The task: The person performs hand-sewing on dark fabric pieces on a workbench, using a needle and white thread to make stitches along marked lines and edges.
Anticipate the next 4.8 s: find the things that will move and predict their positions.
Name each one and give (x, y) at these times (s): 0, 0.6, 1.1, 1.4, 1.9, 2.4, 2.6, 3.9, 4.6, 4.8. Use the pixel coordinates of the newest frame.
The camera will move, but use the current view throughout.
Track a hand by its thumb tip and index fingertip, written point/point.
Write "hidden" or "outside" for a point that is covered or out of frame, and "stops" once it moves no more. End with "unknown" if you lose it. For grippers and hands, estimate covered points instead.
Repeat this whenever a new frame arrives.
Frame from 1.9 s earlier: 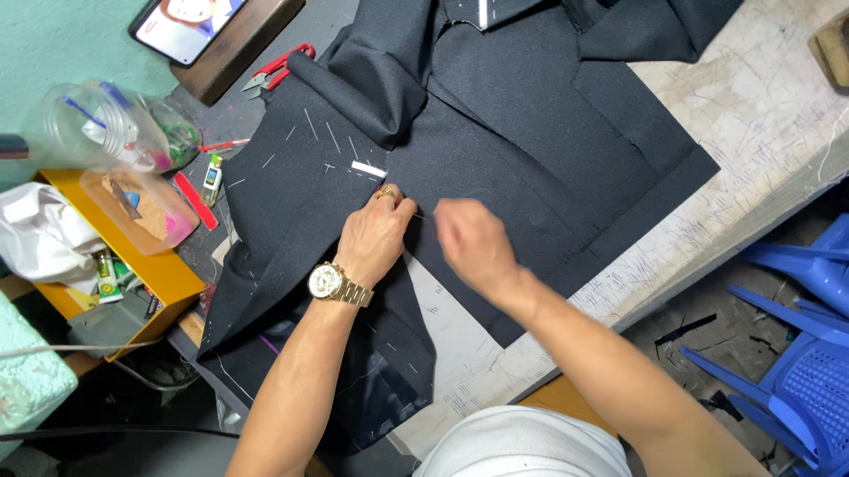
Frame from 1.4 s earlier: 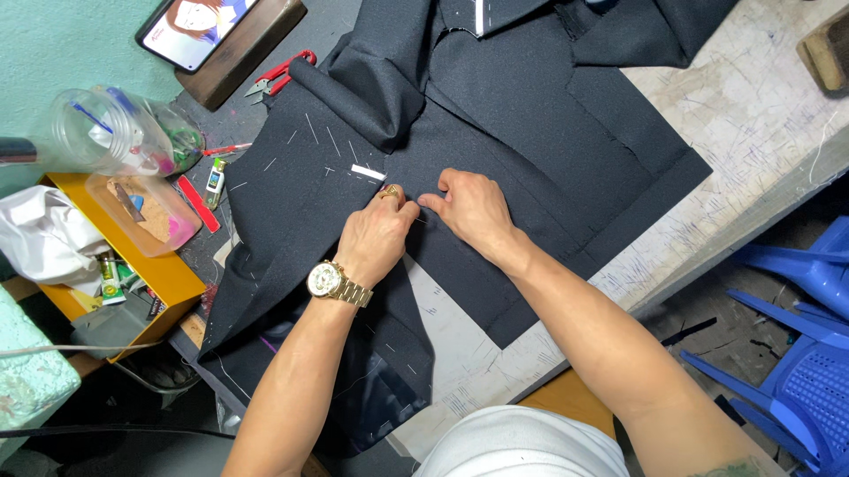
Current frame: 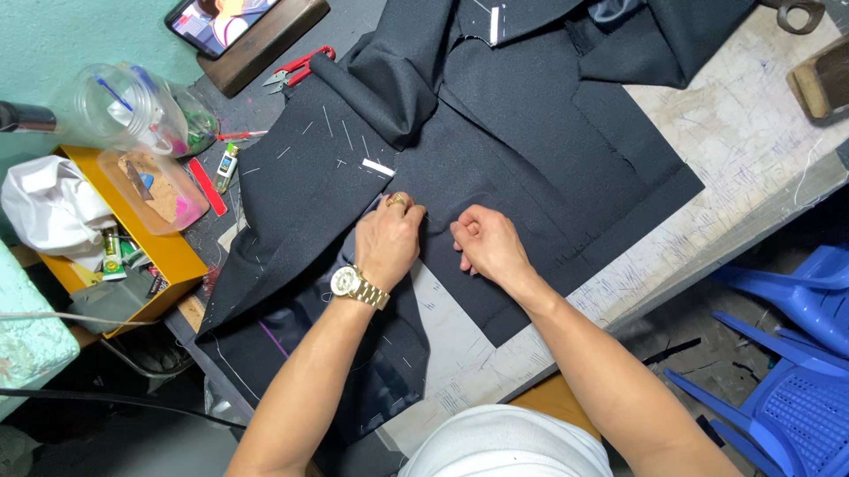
needle with white thread: (422, 216) (385, 225) (406, 233) (311, 283) (226, 360) (301, 301) (414, 229) (437, 224) stops
left hand: (417, 215)/(421, 215) (444, 248)/(455, 239) (381, 236)/(380, 227) (186, 343)/(163, 351) outside/(19, 464) (387, 266)/(396, 263) (419, 178)/(430, 183) (430, 226)/(433, 223) stops
right hand: (453, 229)/(450, 236) (461, 243)/(460, 242) (420, 274)/(423, 261) (434, 275)/(438, 254) (427, 272)/(436, 251) (444, 289)/(445, 276) (470, 284)/(473, 274) (460, 239)/(458, 238) (437, 214)/(455, 203) (437, 213)/(452, 200)

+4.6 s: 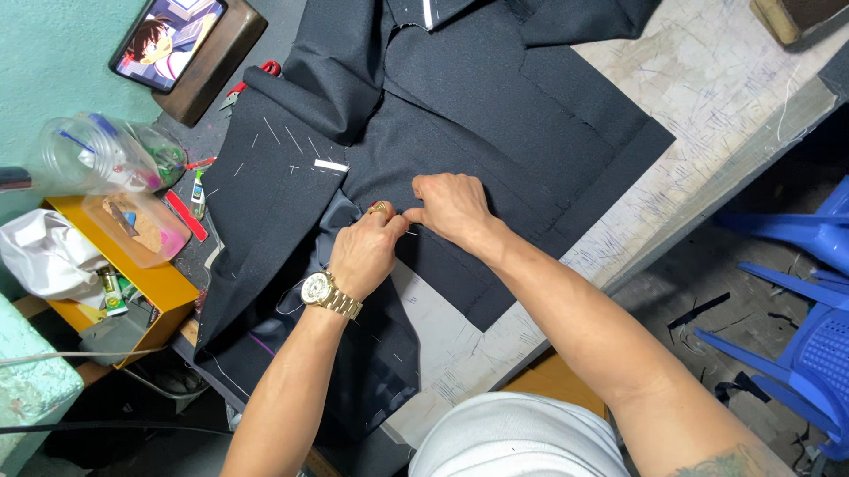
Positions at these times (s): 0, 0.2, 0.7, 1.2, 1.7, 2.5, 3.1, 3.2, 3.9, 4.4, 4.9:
needle with white thread: (406, 229) (407, 229) (404, 227) (405, 228) (408, 227) (425, 235) (422, 236) (423, 236) (348, 252) (371, 259) (389, 259)
left hand: (395, 229)/(401, 228) (397, 229)/(400, 228) (397, 225)/(399, 227) (401, 226)/(402, 227) (402, 223)/(404, 225) (420, 233)/(420, 240) (420, 233)/(418, 242) (420, 232)/(418, 242) (414, 237)/(416, 237) (446, 280)/(456, 278) (402, 272)/(406, 271)
right hand: (409, 215)/(426, 200) (408, 214)/(421, 198) (545, 278)/(603, 261) (490, 291)/(509, 278) (491, 293)/(508, 281) (496, 295)/(507, 281) (444, 256)/(446, 246) (443, 256)/(446, 244) (442, 258)/(445, 241) (467, 292)/(475, 271) (492, 300)/(521, 271)

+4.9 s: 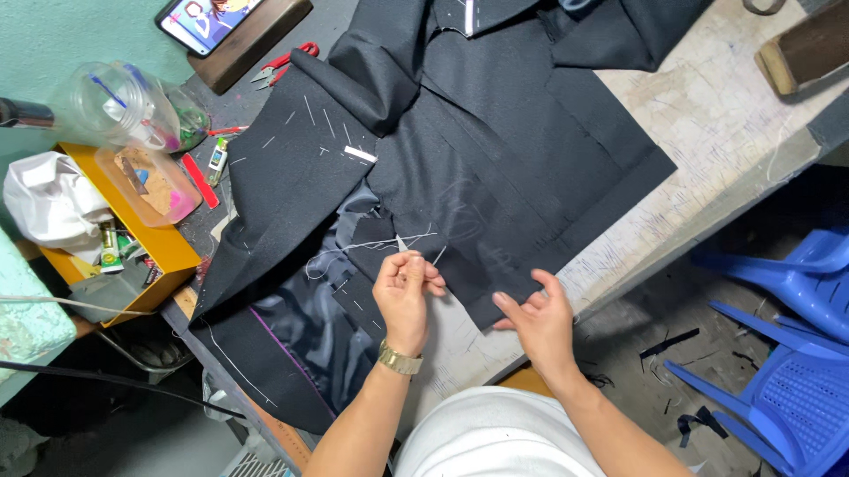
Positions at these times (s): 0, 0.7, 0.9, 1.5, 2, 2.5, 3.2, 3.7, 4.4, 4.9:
needle with white thread: (405, 244) (394, 246) (391, 247) (378, 250) (426, 234) (380, 226) (386, 238) (382, 238) (387, 237) (397, 249)
right hand: (499, 294)/(527, 271) (515, 297)/(529, 286) (516, 297)/(530, 286) (513, 302)/(533, 285) (500, 303)/(523, 283) (500, 301)/(520, 284) (507, 311)/(527, 292) (472, 275)/(478, 261) (471, 275)/(481, 259) (523, 293)/(568, 281)

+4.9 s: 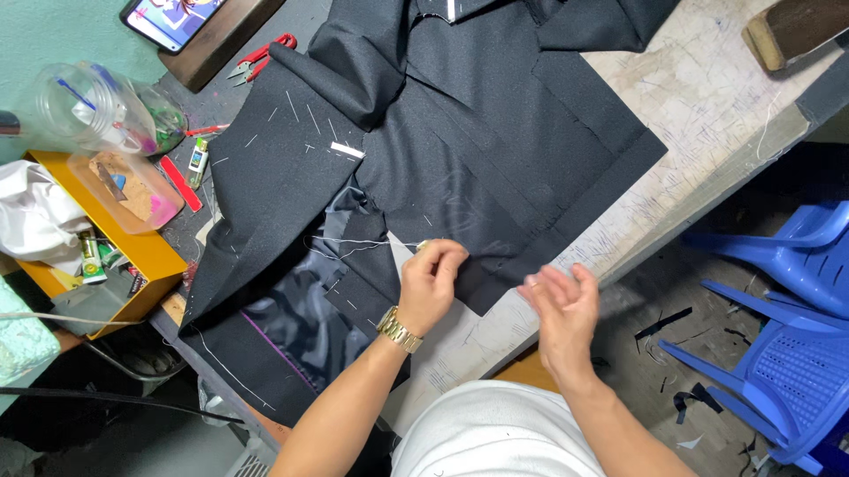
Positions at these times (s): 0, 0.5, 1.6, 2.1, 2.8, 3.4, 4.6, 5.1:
needle with white thread: (391, 244) (400, 259) hidden (428, 229) (407, 228) (408, 233) (398, 247) (447, 277)
left hand: (458, 249)/(465, 256) (338, 259)/(328, 264) unknown
right hand: (521, 282)/(565, 267) (506, 295)/(527, 276) (517, 298)/(530, 279) (512, 291)/(534, 273) (499, 291)/(523, 269) (499, 290)/(522, 264) (478, 278)/(486, 262) (505, 287)/(518, 277)

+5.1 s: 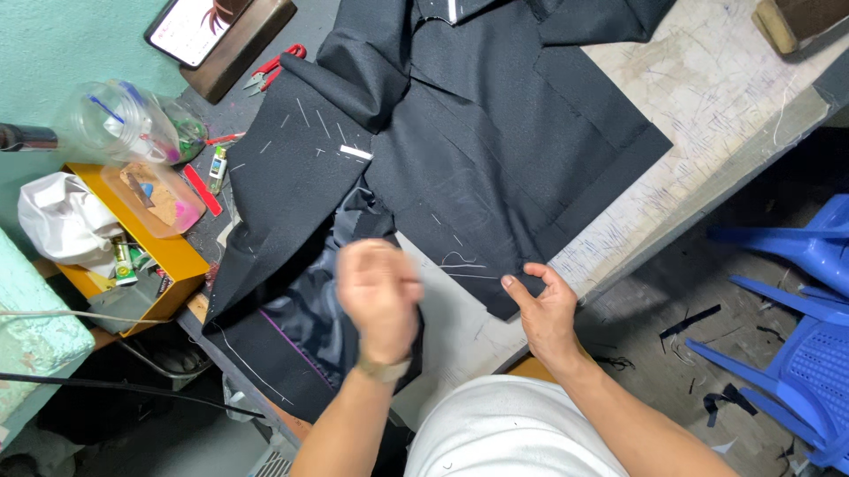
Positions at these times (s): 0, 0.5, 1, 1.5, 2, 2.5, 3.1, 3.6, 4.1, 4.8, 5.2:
needle with white thread: (448, 268) (295, 358) (400, 311) (467, 269) (491, 276) (489, 276) (498, 280) (516, 276) (508, 266) (332, 318) (319, 329)
left hand: (376, 252)/(386, 260) (31, 458)/(58, 445) (278, 257)/(289, 256) (422, 193)/(427, 199) (494, 285)/(496, 293) (493, 297)/(495, 305) (501, 290)/(505, 295) (508, 282)/(507, 282) (496, 240)/(501, 249) (74, 407)/(112, 404) (60, 438)/(81, 433)
right hand: (513, 280)/(527, 270) (515, 274)/(530, 266) (621, 189)/(649, 183) (600, 213)/(638, 198) (508, 288)/(530, 261) (510, 288)/(531, 260) (521, 274)/(533, 260) (521, 277)/(534, 261) (524, 280)/(536, 262) (529, 274)/(539, 257) (523, 278)/(536, 258)

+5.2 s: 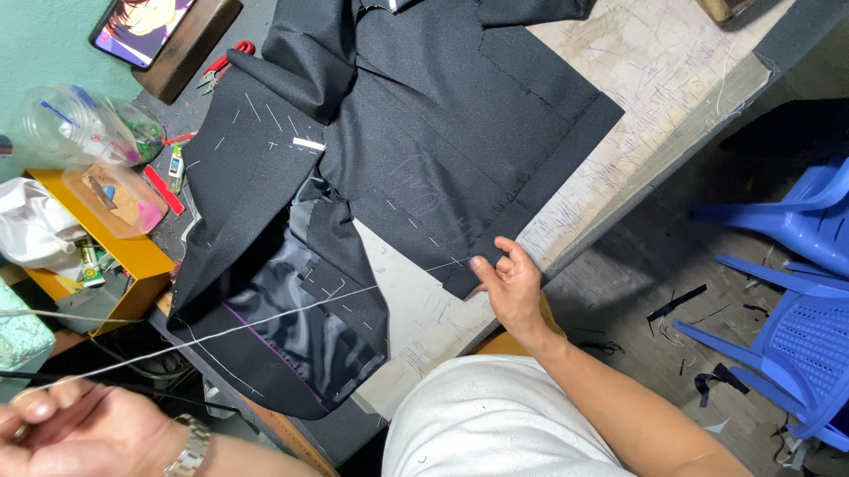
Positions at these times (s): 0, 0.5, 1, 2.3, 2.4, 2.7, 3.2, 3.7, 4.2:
needle with white thread: (272, 318) (428, 254) (377, 252) (385, 255) (387, 253) (387, 253) (399, 255) (422, 230) (346, 256)
left hand: outside/(19, 423) (424, 255)/(430, 255) (450, 248)/(456, 245) (469, 249)/(473, 256) (472, 244)/(477, 252) (471, 246)/(475, 254) (479, 245)/(478, 249) (448, 198)/(455, 205) (135, 297)/(132, 300)
right hand: (477, 261)/(492, 240) (572, 144)/(619, 109) (510, 219)/(517, 223) (485, 245)/(502, 238) (485, 245)/(501, 237) (491, 229)/(502, 221) (491, 234)/(501, 225) (503, 234)/(512, 216) (501, 226)/(510, 213)

